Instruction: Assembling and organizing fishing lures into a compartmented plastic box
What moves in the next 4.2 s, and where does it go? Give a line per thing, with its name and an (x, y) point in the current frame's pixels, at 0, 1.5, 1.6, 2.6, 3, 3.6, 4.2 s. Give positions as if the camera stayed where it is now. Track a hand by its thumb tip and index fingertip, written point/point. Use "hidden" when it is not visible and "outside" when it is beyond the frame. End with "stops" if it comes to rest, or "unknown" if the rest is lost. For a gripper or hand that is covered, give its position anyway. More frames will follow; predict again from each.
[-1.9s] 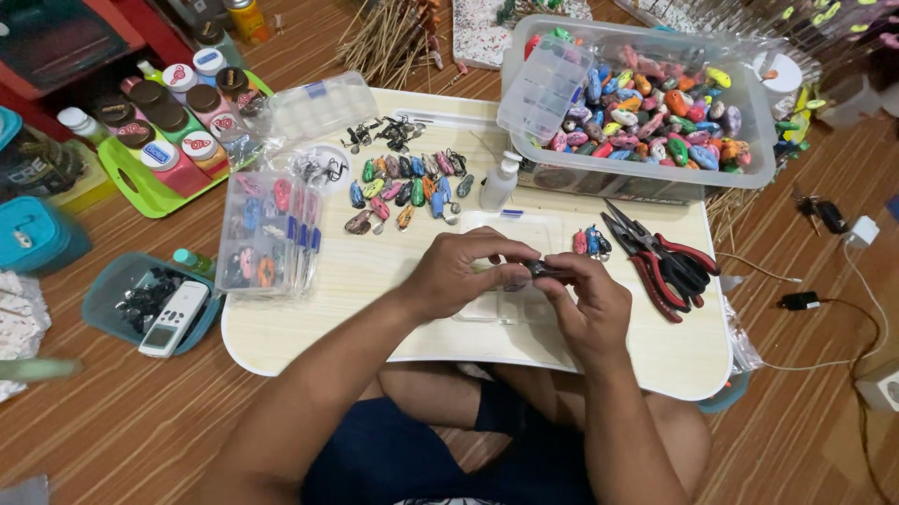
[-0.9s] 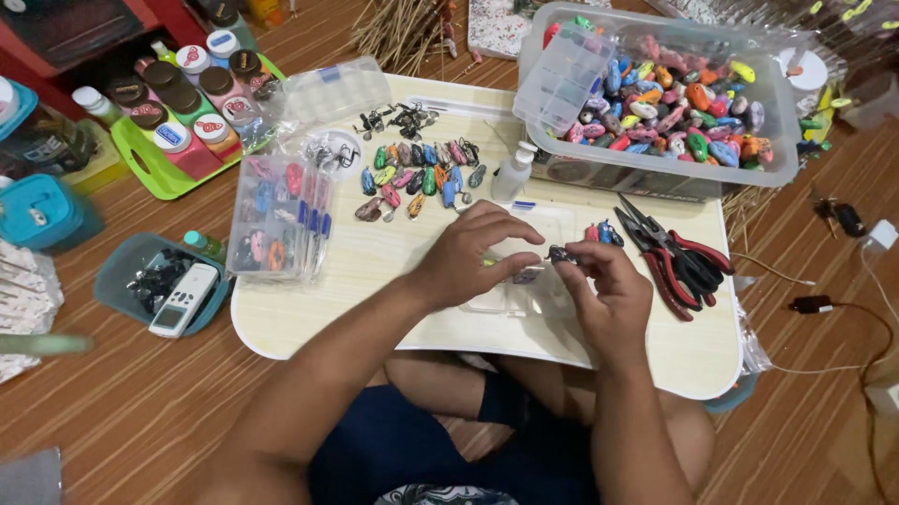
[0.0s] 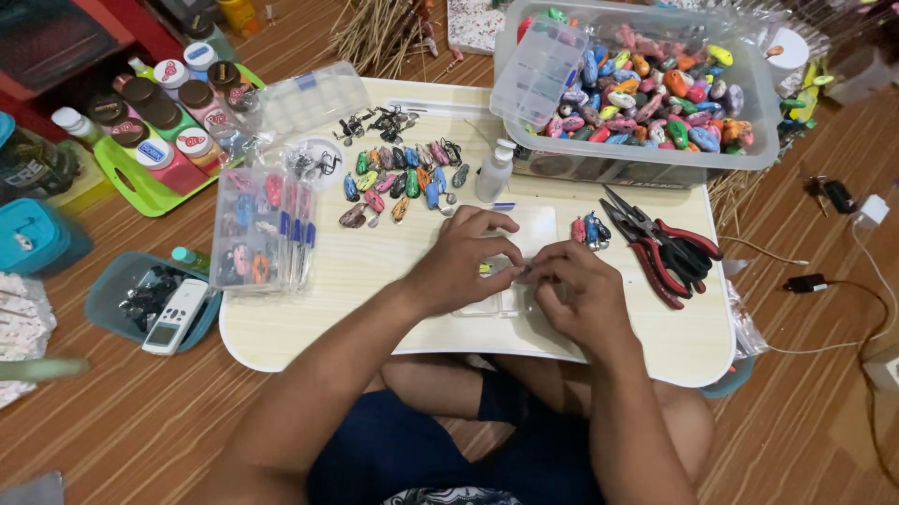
blue fishing lure: (431, 196) (463, 204) (475, 213) (525, 266) (526, 273) (535, 267) hidden
left hand: (512, 274)/(516, 266) (467, 214)/(462, 196) (474, 222)/(474, 199) (511, 273)/(522, 254) (512, 274)/(523, 258) (511, 263)/(522, 249) (513, 270)/(520, 262)
right hand: (539, 279)/(530, 283) (555, 258)/(550, 240) (549, 260)/(550, 239) (525, 277)/(542, 275) (520, 280)/(535, 273) (527, 275)/(538, 262) (516, 274)/(520, 256)

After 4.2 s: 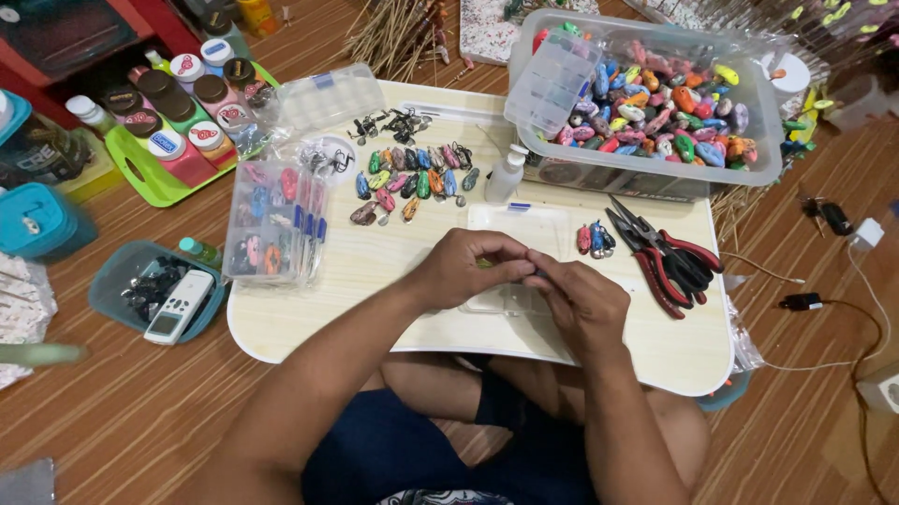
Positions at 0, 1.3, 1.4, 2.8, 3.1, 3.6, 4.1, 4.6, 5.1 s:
blue fishing lure: hidden (550, 259) (546, 260) (477, 292) (481, 293) (501, 304) stops
orange fishing lure: (410, 209) (410, 209) (410, 209) (410, 209) (410, 209) (410, 207) (501, 236) (541, 267) (541, 268)
left hand: (526, 270)/(533, 263) (533, 278)/(543, 237) (531, 274)/(536, 247) (464, 265)/(463, 260) (450, 248)/(437, 253) (412, 218)/(402, 204) (489, 244)/(492, 225) (528, 269)/(533, 254) (534, 278)/(541, 231)
right hand: (528, 275)/(533, 257) (543, 271)/(556, 247) (542, 271)/(554, 247) (497, 298)/(489, 287) (504, 304)/(495, 296) (511, 299)/(501, 277) (544, 266)/(562, 232) (532, 275)/(549, 265) (531, 275)/(534, 260)

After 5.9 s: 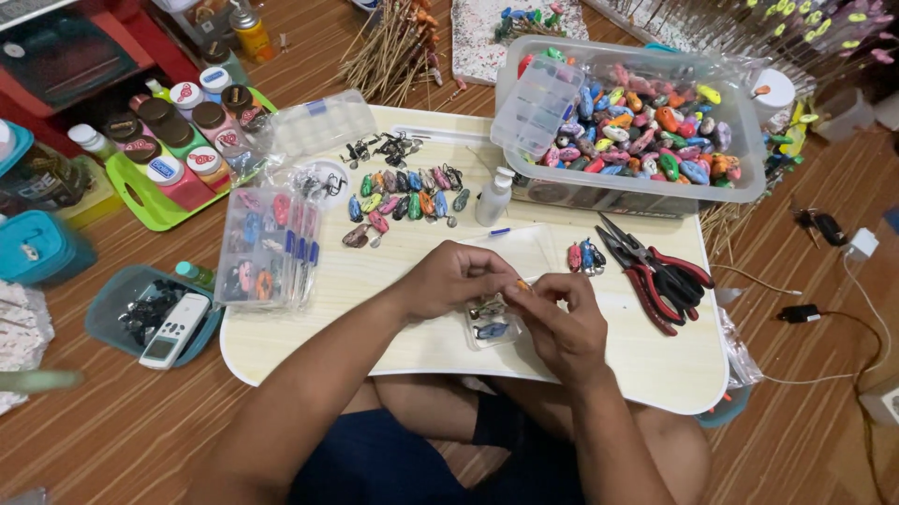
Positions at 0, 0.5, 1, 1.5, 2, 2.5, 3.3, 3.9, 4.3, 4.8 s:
orange fishing lure: (523, 285) (529, 288) (528, 283) (528, 287) (524, 293) (506, 312) (529, 305) (545, 301) stops
left hand: (509, 284)/(515, 286) (516, 297)/(528, 273) (513, 296)/(518, 275) (511, 299)/(516, 281) (499, 332)/(512, 247) (487, 319)/(510, 255) (488, 283)/(498, 249) (491, 214)/(470, 167) (495, 207)/(479, 170) (497, 214)/(492, 159)
right hand: (515, 298)/(510, 290) (529, 301)/(551, 299) (523, 291)/(528, 269) (525, 292)/(525, 272) (528, 301)/(524, 284) (498, 318)/(502, 306) (544, 304)/(551, 307) (536, 264)/(533, 246) (502, 191)/(501, 162) (522, 203)/(540, 161)

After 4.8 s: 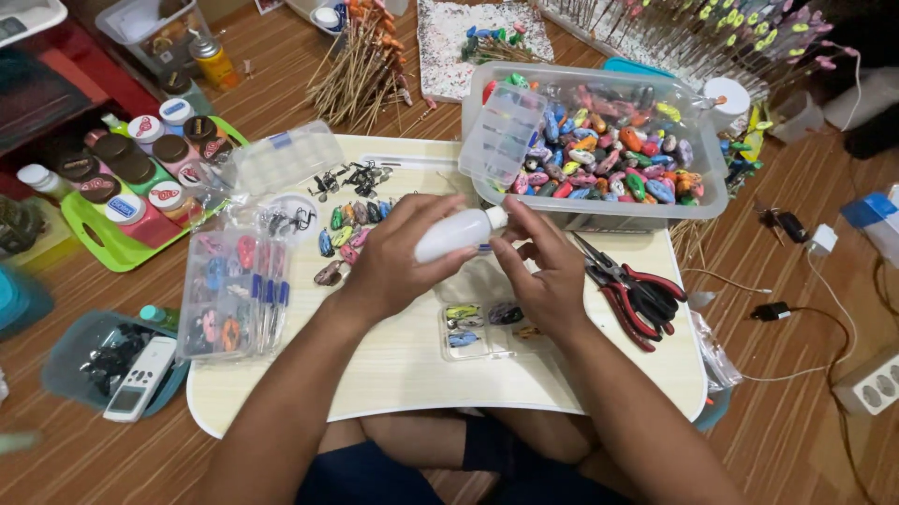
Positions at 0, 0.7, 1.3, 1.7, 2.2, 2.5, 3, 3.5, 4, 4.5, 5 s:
pink fishing lure: (348, 254) (348, 254) (348, 254) (348, 254) (348, 254) hidden hidden hidden (394, 282) (475, 259) (485, 248)
brown fishing lure: (327, 274) (327, 274) (327, 274) (327, 274) (327, 274) hidden hidden hidden hidden (449, 266) (432, 264)
small white pump bottle: (458, 233) (426, 210) (431, 221) (443, 211) (458, 219) stops
left hand: (472, 252)/(462, 198) (443, 223)/(408, 178) (447, 240)/(430, 196) (453, 228)/(434, 189) (463, 243)/(455, 199) (342, 268)/(336, 237) (342, 290)/(348, 261) (366, 278)/(344, 268) (405, 295)/(397, 277) (468, 277)/(455, 247) (461, 267)/(461, 239)
right hand: (497, 239)/(511, 197) (485, 264)/(478, 215) (514, 247)/(499, 206) (526, 227)/(531, 229) (514, 225)/(516, 230) (510, 225)/(509, 232) (506, 235)/(507, 237) (510, 235)/(512, 238) (498, 249)/(505, 226) (488, 266)/(502, 215) (496, 257)/(512, 215)

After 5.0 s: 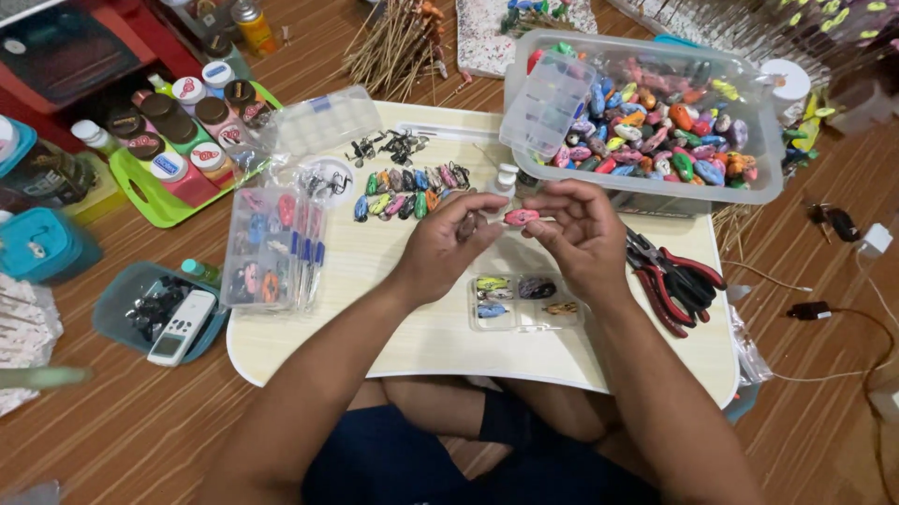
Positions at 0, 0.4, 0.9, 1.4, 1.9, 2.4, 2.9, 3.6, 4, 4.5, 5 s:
pink fishing lure: (521, 216) (511, 224) (506, 233) (513, 234) (503, 240) (517, 241) (515, 243) (516, 244) (510, 255) stops
brown fishing lure: (469, 226) (464, 235) (459, 240) (460, 242) hidden hidden hidden hidden hidden (441, 232) (441, 232)
left hand: (498, 230)/(500, 202) (505, 233)/(509, 211) (498, 234)/(504, 218) (498, 237)/(506, 221) (491, 231)/(505, 233) (391, 180)/(417, 154) (443, 215)/(445, 169) (436, 230)/(448, 188) (462, 274)/(461, 237) (491, 334)/(486, 276) (485, 319)/(476, 280)
right hand: (533, 223)/(553, 183) (506, 238)/(511, 210) (503, 238)/(504, 223) (502, 242)/(503, 221) (504, 243)/(501, 233) (508, 245)/(513, 233) (516, 234)/(514, 230) (514, 239)/(526, 234) (508, 257)/(510, 254) (508, 272)/(512, 256) (509, 270)/(509, 260)

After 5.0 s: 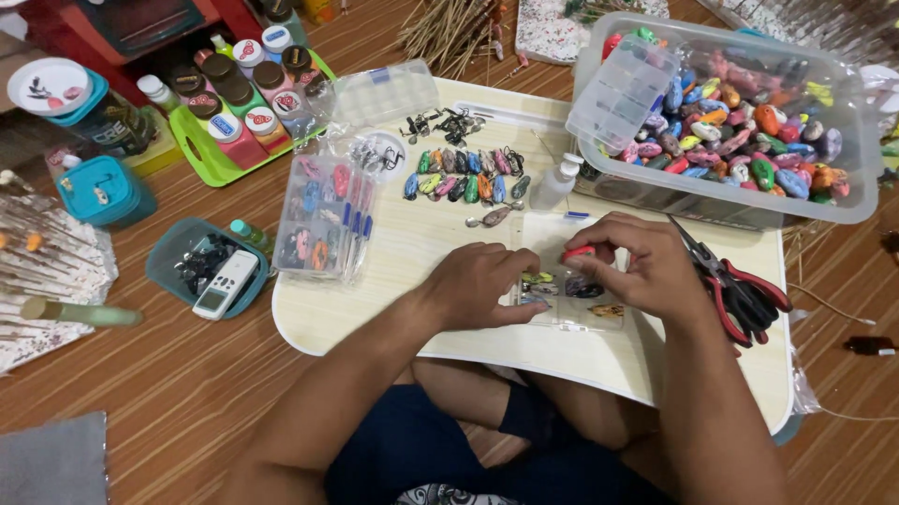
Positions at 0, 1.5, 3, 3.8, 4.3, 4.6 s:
pink fishing lure: (579, 252) (571, 272) (537, 312) (550, 315) stops
left hand: (537, 311)/(532, 270) (544, 305)/(520, 266) (524, 322)/(518, 285) (533, 323)/(529, 286) (535, 315)/(524, 283) (536, 309)/(533, 292)
right hand: (572, 265)/(574, 254) (568, 285)/(570, 271) (549, 316)/(544, 313) (558, 314)/(564, 309) (566, 325)/(561, 314) (556, 331)/(554, 312)

